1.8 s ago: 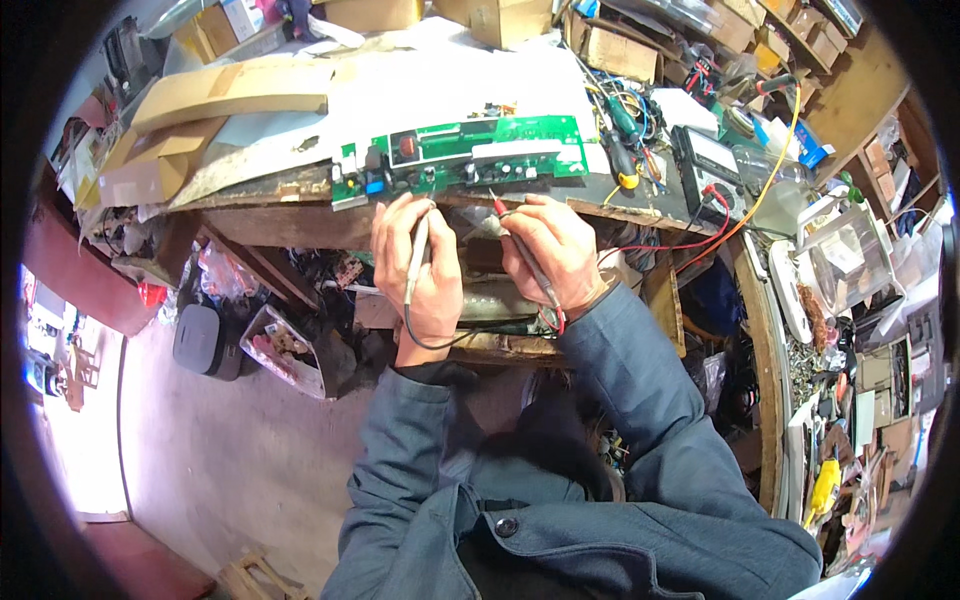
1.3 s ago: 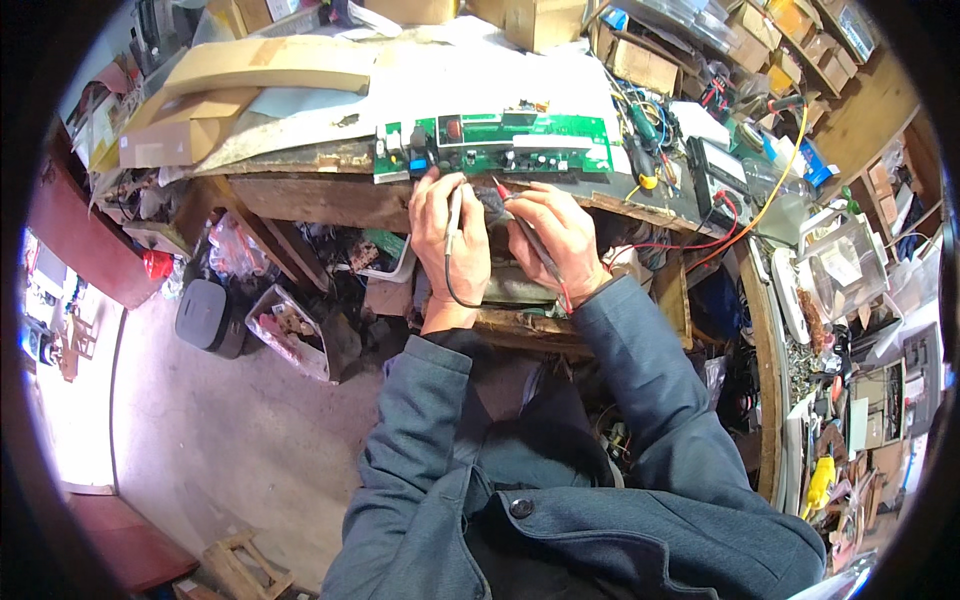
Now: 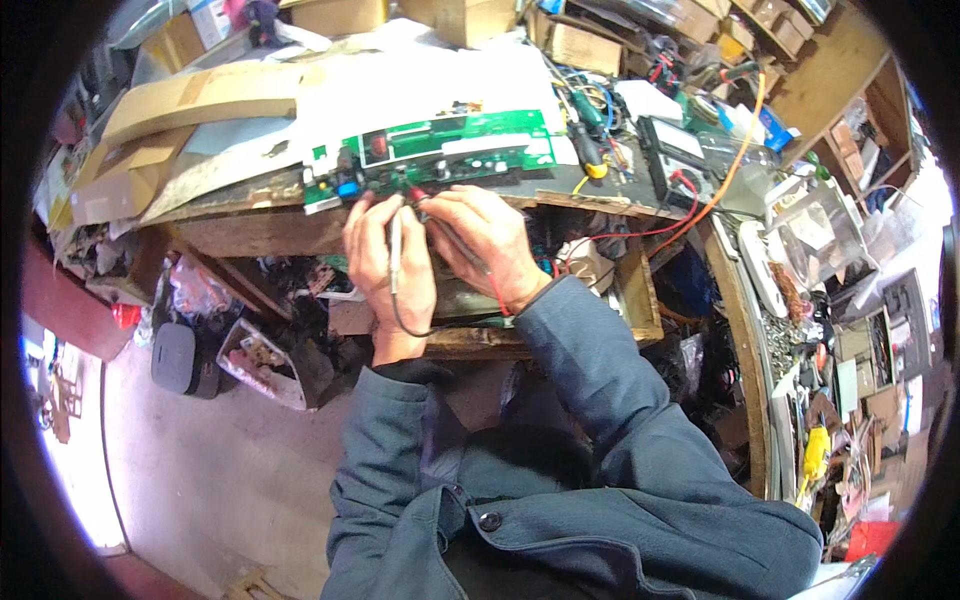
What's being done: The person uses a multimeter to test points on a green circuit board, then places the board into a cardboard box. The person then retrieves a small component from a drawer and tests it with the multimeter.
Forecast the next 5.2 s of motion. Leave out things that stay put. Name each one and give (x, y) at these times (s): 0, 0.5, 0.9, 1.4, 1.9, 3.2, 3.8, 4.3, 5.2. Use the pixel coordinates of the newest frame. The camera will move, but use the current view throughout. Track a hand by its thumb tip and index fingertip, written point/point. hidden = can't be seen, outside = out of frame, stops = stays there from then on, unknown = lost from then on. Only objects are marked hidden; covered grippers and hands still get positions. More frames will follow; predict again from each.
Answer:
red-tipped multimeter probe with red lead: (450, 232) (447, 229) (454, 231) (478, 210) (462, 196) (465, 204) (492, 184) (491, 157) (502, 137)
right hand: (435, 225)/(431, 205) (437, 225)/(431, 203) (441, 225)/(435, 204) (448, 210)/(450, 187) (434, 196)/(436, 181) (434, 196)/(434, 184) (474, 175)/(469, 151) (467, 151)/(468, 137) (470, 138)/(475, 121)

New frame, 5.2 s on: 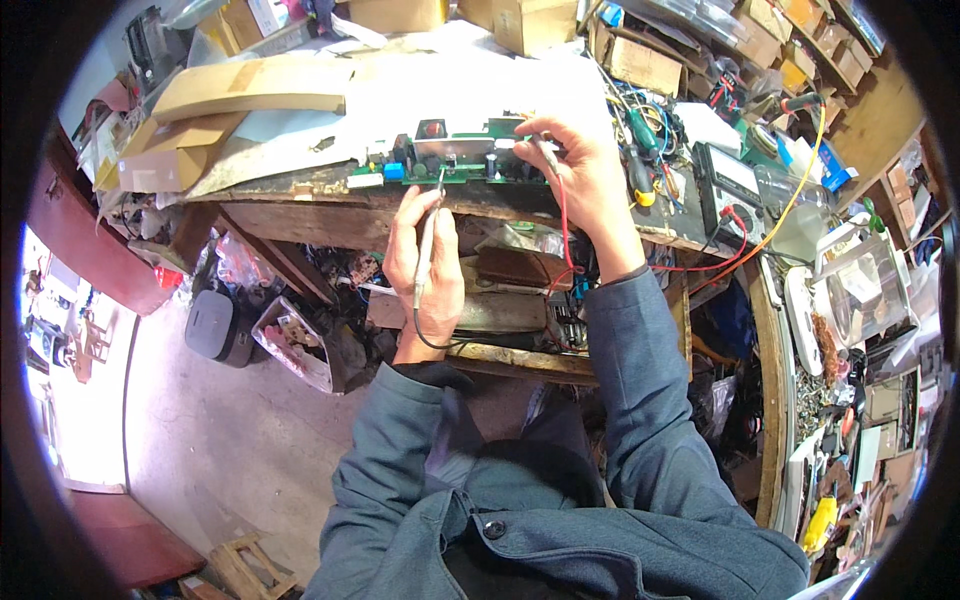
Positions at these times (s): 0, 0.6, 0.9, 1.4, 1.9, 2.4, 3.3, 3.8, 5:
red-tipped multimeter probe with red lead: (546, 151) (581, 158) (528, 207) (510, 213) (508, 214) (509, 212) (508, 212) (507, 214) (498, 215)
right hand: (513, 151)/(520, 133) (560, 138)/(554, 122) (500, 195)/(506, 189) (486, 199)/(487, 189) (483, 200)/(485, 188) (483, 197)/(485, 187) (483, 199)/(487, 191) (482, 198)/(486, 190) (476, 199)/(478, 191)

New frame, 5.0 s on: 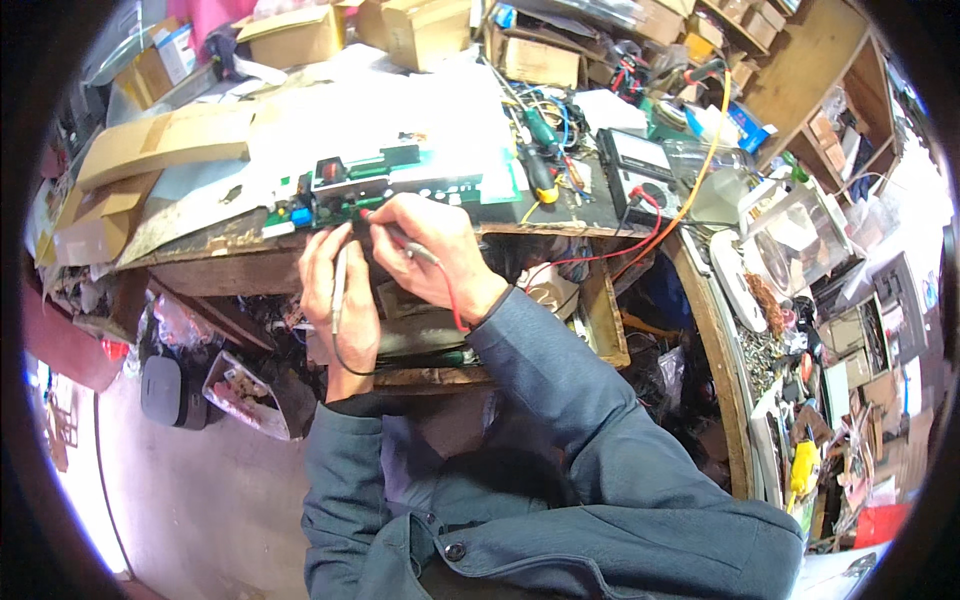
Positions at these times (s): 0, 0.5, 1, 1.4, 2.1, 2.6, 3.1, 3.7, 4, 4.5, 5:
red-tipped multimeter probe with red lead: (402, 240) (404, 246) (410, 288) (457, 264) (541, 200) (573, 181) (561, 199) (527, 187) (503, 179) (495, 171) (490, 175)
white multimeter probe with black lead: (339, 286) (343, 287) (344, 289) (352, 285) (363, 289) (385, 289) (389, 287) (374, 295) (375, 296) (356, 305) (359, 301)
left hand: (350, 250)/(342, 229) (351, 248)/(345, 230) (354, 251)/(343, 234) (359, 251)/(351, 232) (376, 255)/(367, 234) (399, 261)/(392, 236) (407, 263)/(400, 238) (387, 258)/(387, 235) (384, 258)/(382, 233) (369, 251)/(375, 245) (369, 250)/(371, 238)
right hand: (379, 228)/(379, 220) (378, 242)/(385, 230) (384, 278)/(392, 271) (426, 253)/(429, 253) (516, 182)/(531, 172) (567, 169)/(572, 157) (575, 173)/(565, 184) (496, 168)/(506, 150) (462, 207)/(477, 168) (472, 216)/(481, 196) (469, 222)/(478, 203)

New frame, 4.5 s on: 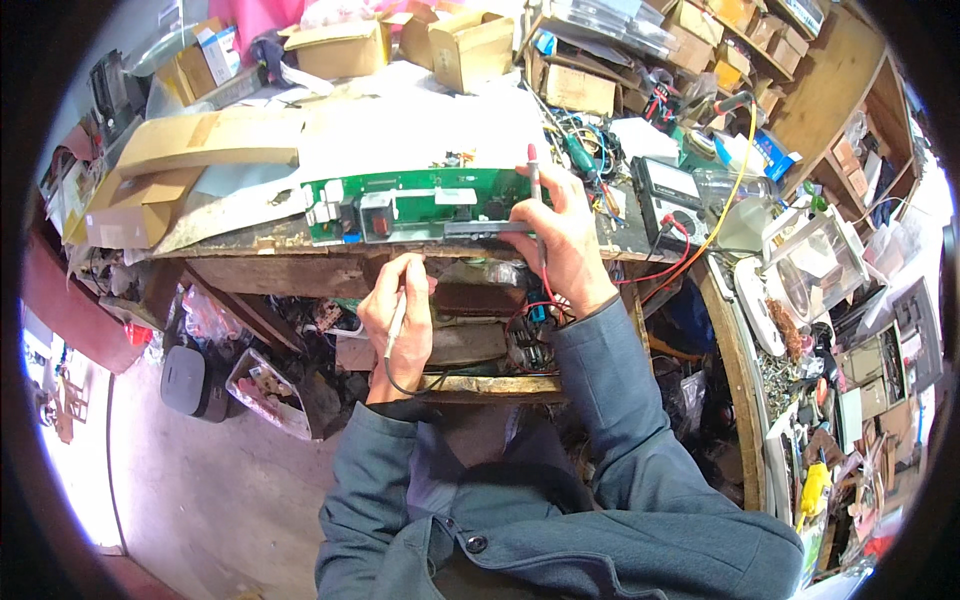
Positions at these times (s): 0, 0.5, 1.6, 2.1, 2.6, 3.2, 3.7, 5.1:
green circuit board: (432, 206) (429, 210) (425, 212) (424, 215) (420, 210) (419, 216) (391, 236) (409, 191)
red-tipped multimeter probe with red lead: (535, 195) (531, 198) (546, 202) (553, 216) (561, 222) (561, 220) (547, 228) (537, 198)
white multimeter probe with black lead: (398, 313) (400, 310) (404, 308) (403, 309) (400, 313) (398, 317) (377, 316) (389, 308)
left hand: (414, 263)/(418, 258) (414, 262)/(415, 251) (420, 262)/(416, 245) (421, 260)/(425, 254) (413, 261)/(415, 248) (410, 260)/(419, 253) (394, 262)/(412, 265) (405, 256)/(406, 237)
right hand: (512, 236)/(522, 218) (509, 241)/(519, 224) (504, 231)/(514, 184) (526, 212)/(529, 179) (524, 215)/(535, 193) (523, 220)/(535, 199) (520, 228)/(523, 223) (522, 202)/(521, 197)

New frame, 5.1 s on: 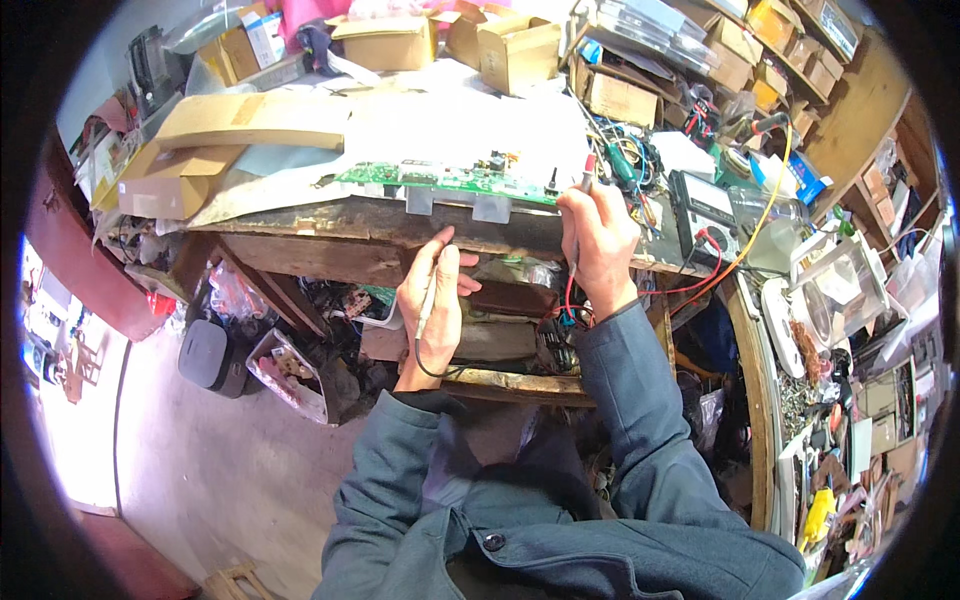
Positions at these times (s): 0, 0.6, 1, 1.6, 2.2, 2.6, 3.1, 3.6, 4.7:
green circuit board: (458, 184) (469, 199) (471, 202) (474, 205) (473, 193) (473, 195) (472, 203) (470, 204) (473, 196)
red-tipped multimeter probe with red lead: (582, 202) (589, 221) (602, 215) (610, 210) (603, 211) (602, 211) (601, 209) (601, 212) (653, 195)
white multimeter probe with black lead: (427, 297) (435, 297) (428, 298) (429, 298) (430, 289) (429, 297) (417, 312) stops
left hand: (449, 247)/(450, 229) (458, 249)/(454, 228) (451, 250)/(451, 231) (454, 251)/(453, 231) (455, 239)/(454, 222) (447, 248)/(454, 232) (430, 253)/(451, 243) stops
right hand: (567, 205)/(566, 200) (555, 238)/(572, 212) (555, 220)/(585, 192) (550, 242)/(597, 204) (546, 234)/(592, 203) (546, 233)/(591, 205) (553, 230)/(590, 205) (553, 227)/(591, 203) (690, 199)/(644, 166)

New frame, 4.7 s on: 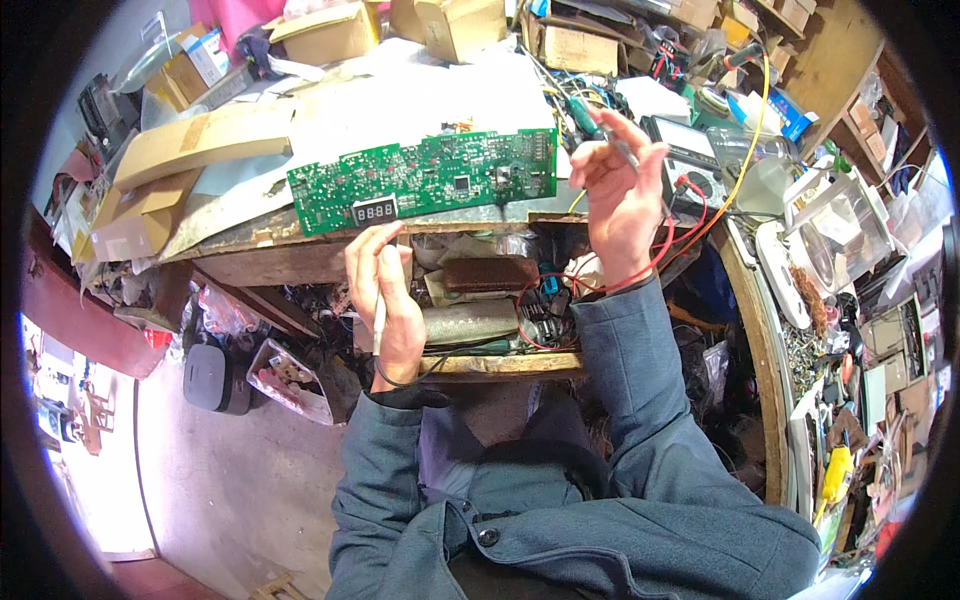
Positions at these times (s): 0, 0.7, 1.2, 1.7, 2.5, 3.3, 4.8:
red-tipped multimeter probe with red lead: (618, 144) (503, 216) (510, 216) (510, 219) (529, 203) (511, 205) (514, 209)
white multimeter probe with black lead: (381, 312) (400, 309) (407, 311) (404, 308) (399, 309) (414, 309) (417, 314)
left hand: (382, 249)/(397, 227) (437, 255)/(447, 246) (450, 261)/(452, 251) (442, 257)/(444, 247) (428, 255)/(433, 243) (457, 269)/(457, 252) (467, 277)/(467, 268)
right hand: (660, 143)/(603, 113) (473, 227)/(468, 229) (476, 226)/(475, 231) (478, 227)/(481, 230) (507, 196)/(508, 204) (492, 205)/(493, 212) (477, 221)/(482, 233)

